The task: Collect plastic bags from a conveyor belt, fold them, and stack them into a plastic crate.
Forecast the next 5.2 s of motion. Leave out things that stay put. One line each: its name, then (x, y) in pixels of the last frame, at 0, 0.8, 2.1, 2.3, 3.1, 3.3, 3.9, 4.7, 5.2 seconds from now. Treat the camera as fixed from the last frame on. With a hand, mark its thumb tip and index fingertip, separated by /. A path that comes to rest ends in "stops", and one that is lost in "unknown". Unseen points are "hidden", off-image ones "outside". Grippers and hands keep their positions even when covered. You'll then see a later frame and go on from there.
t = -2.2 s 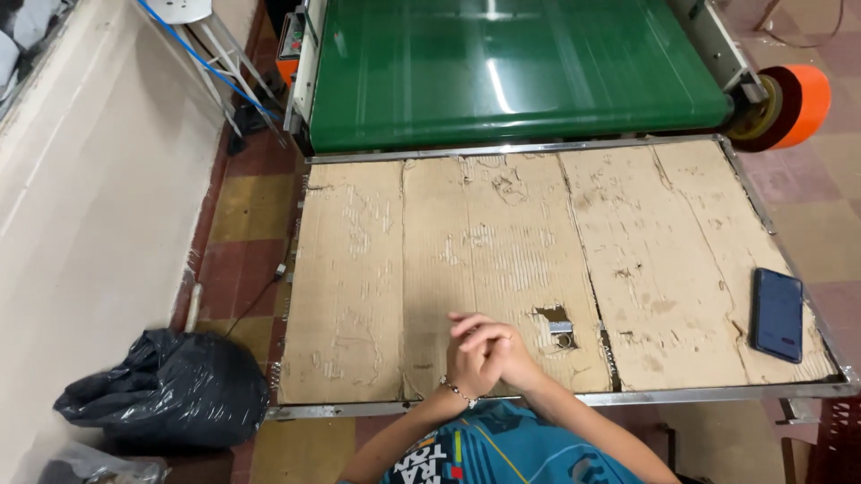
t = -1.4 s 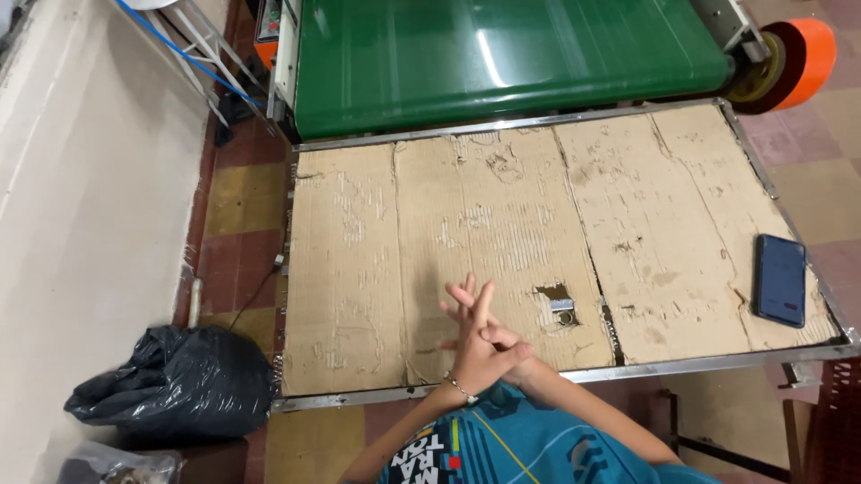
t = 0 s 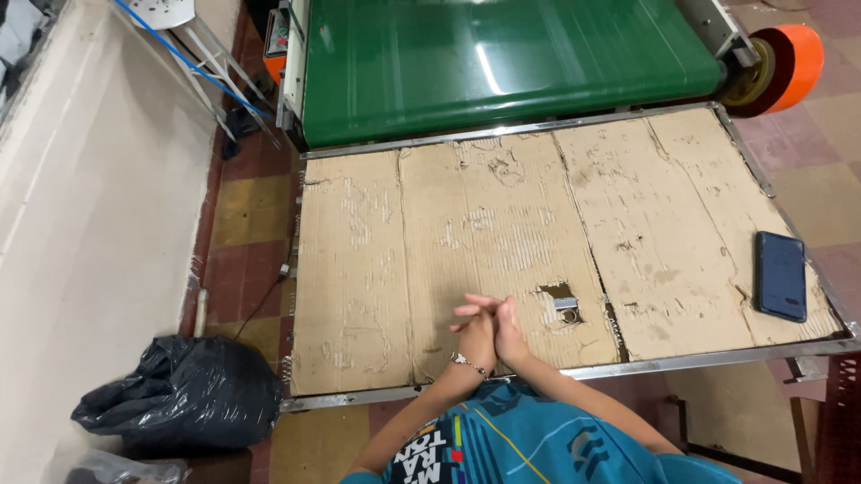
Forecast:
left hand: (496, 323)/(493, 311) (497, 315)/(504, 298) (486, 303)/(500, 325) (493, 302)/(507, 326) (515, 341)/(510, 377) (501, 335)/(502, 369) (516, 301)/(506, 297) (562, 331)/(541, 277) (543, 337)/(526, 309)
right hand: (485, 315)/(487, 340) (484, 307)/(475, 313) (450, 361)/(461, 379) (473, 314)/(466, 332) (460, 319)/(462, 348) (467, 308)/(457, 333) (509, 291)/(473, 295) (510, 307)/(482, 301) (493, 296)/(508, 328)

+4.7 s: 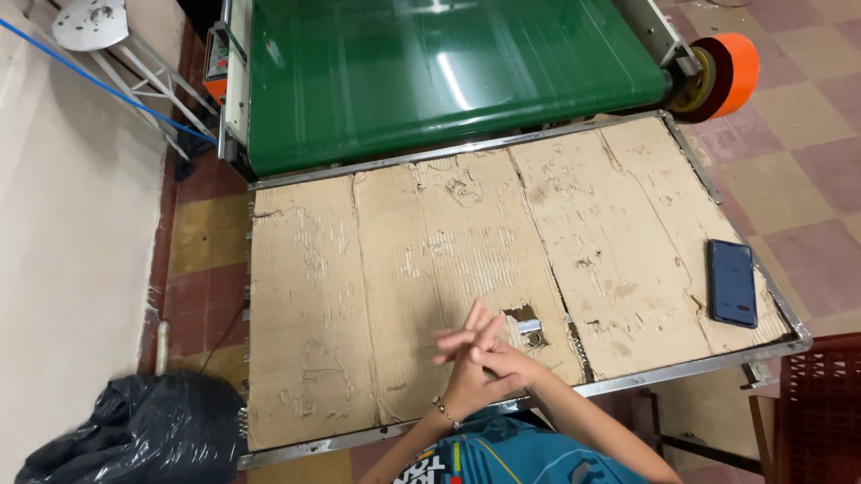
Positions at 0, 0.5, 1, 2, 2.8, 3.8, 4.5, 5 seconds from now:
left hand: (523, 373)/(500, 314) (507, 374)/(488, 344) (457, 312)/(474, 342) (473, 320)/(480, 320) (406, 310)/(376, 288) (407, 315)/(388, 298) (390, 210)/(389, 214) (352, 161)/(369, 172)
right hand: (469, 351)/(441, 343) (455, 332)/(472, 364) (437, 331)/(431, 344) (447, 329)/(433, 326) (537, 282)/(568, 255) (532, 289)/(563, 261) (563, 193)/(555, 191) (542, 152)/(529, 153)

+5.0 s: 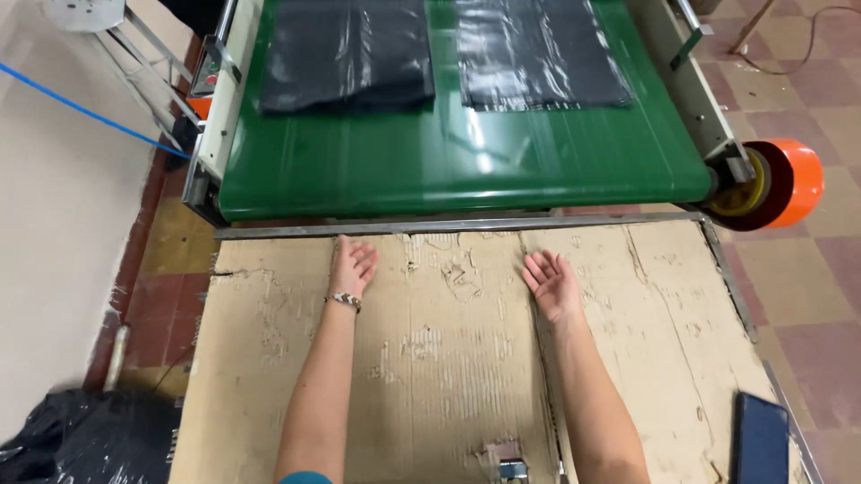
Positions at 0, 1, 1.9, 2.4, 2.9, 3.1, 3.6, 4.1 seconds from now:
dark gray plastic bag bundle: (350, 51) (305, 415) (335, 377) (332, 372) (332, 392) (335, 379) (355, 357) (352, 437)
left hand: (339, 235)/(359, 244) outside outside (245, 481)/(236, 482) (285, 460)/(244, 446) (374, 414)/(350, 374) (348, 360)/(360, 346) (234, 364)/(260, 360)
right hand: (560, 253)/(545, 250) (433, 443)/(437, 407) (462, 401)/(477, 383) (461, 411)/(468, 402) (467, 417)/(484, 397) (442, 335)/(454, 309) (416, 264)/(419, 243) (448, 463)/(438, 453)

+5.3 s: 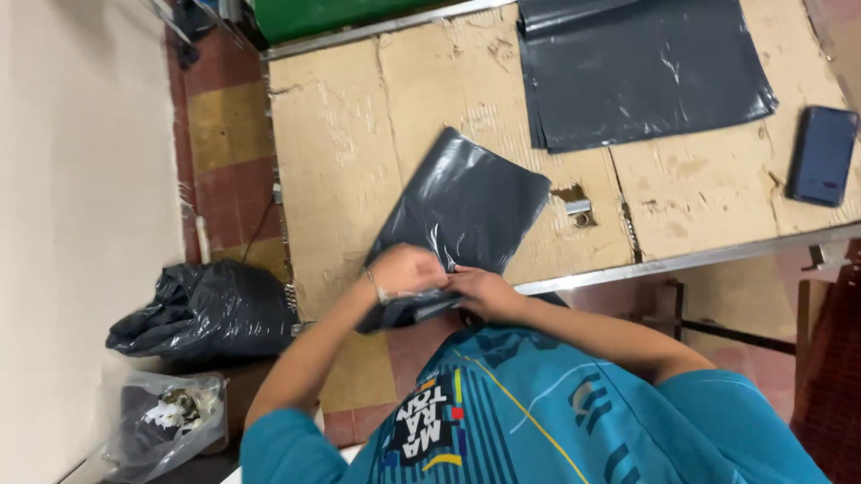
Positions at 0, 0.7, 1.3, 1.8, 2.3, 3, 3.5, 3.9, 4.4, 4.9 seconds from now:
dark gray plastic bag bundle: (460, 222) (420, 202) stops
dark gray plastic bag bundle: (643, 67) (643, 67) (636, 13) outside (738, 128) (621, 85) (604, 94) (611, 97) (619, 146) (633, 140)
left hand: (444, 273)/(438, 278) (389, 181)/(370, 166) (602, 146)/(591, 107) (564, 132)/(571, 109) (672, 293)/(628, 280) (470, 29)/(507, 39) (514, 63)/(497, 51) (566, 80)/(572, 84) (514, 108)/(515, 116) (561, 234)/(556, 213)
right hand: (452, 300)/(454, 292) (675, 141)/(686, 130) (721, 93)/(753, 89) (781, 37)/(813, 21) outside outside outside outside (743, 164)/(738, 157) (636, 214)/(636, 170)

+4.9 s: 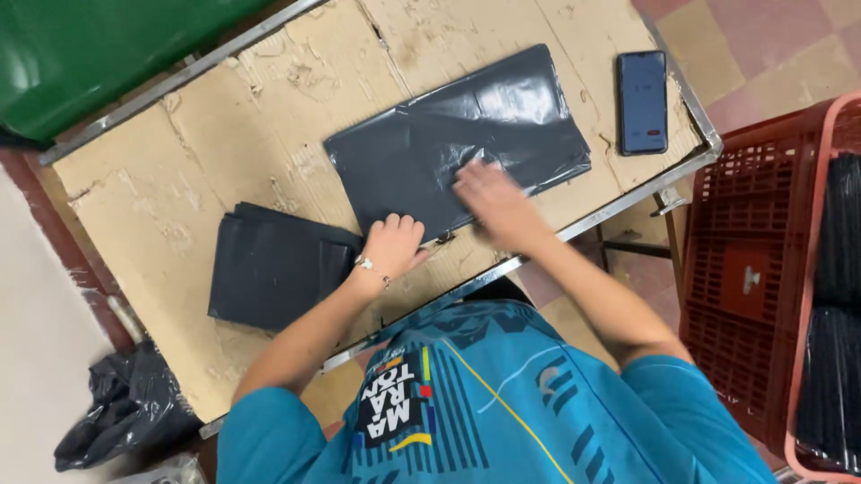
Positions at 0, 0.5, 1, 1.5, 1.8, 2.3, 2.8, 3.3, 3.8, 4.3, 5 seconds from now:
dark gray plastic bag bundle: (278, 269) (278, 269) (278, 269) (278, 269) (278, 269) (292, 282) (253, 312) hidden hidden hidden hidden
dark gray plastic bag bundle: (457, 145) (513, 157) (534, 146) (561, 155) (424, 207) (440, 249) (324, 288) (291, 273) (270, 284) (282, 283) (583, 357)
left hand: (425, 253)/(414, 235) (469, 133)/(471, 170) (477, 125)/(458, 123) (512, 173)/(498, 164) (337, 247)/(303, 244) (239, 278)/(227, 275) (210, 310)/(258, 289) (226, 287)/(214, 281) (259, 270)/(206, 255) (257, 244)/(235, 232) (603, 366)/(588, 335)
right hand: (480, 222)/(461, 185) (525, 224)/(518, 231) (575, 178)/(567, 183) (558, 186)/(561, 183) (458, 200)/(456, 192) (467, 217)/(472, 211) (337, 274)/(346, 254) (320, 270)/(327, 260) (295, 376)/(269, 353) (298, 356)/(286, 312) (643, 398)/(645, 378)

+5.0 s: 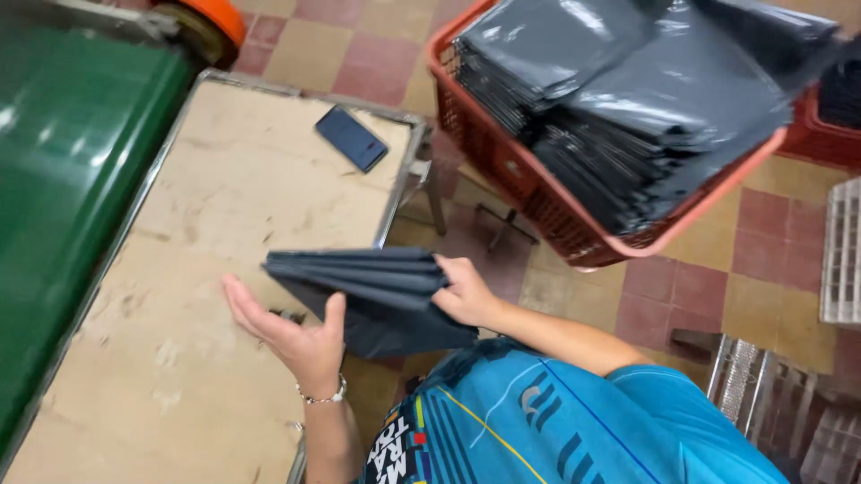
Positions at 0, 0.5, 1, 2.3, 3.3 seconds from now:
dark gray plastic bag bundle: (374, 298) (596, 126) outside (552, 27) (561, 6)
left hand: (332, 289)/(252, 277) (502, 136)/(508, 118) outside (467, 10)/(484, 8) (581, 15)/outside
right hand: (421, 288)/(412, 275) (669, 140)/(668, 133) outside outside (673, 28)/outside

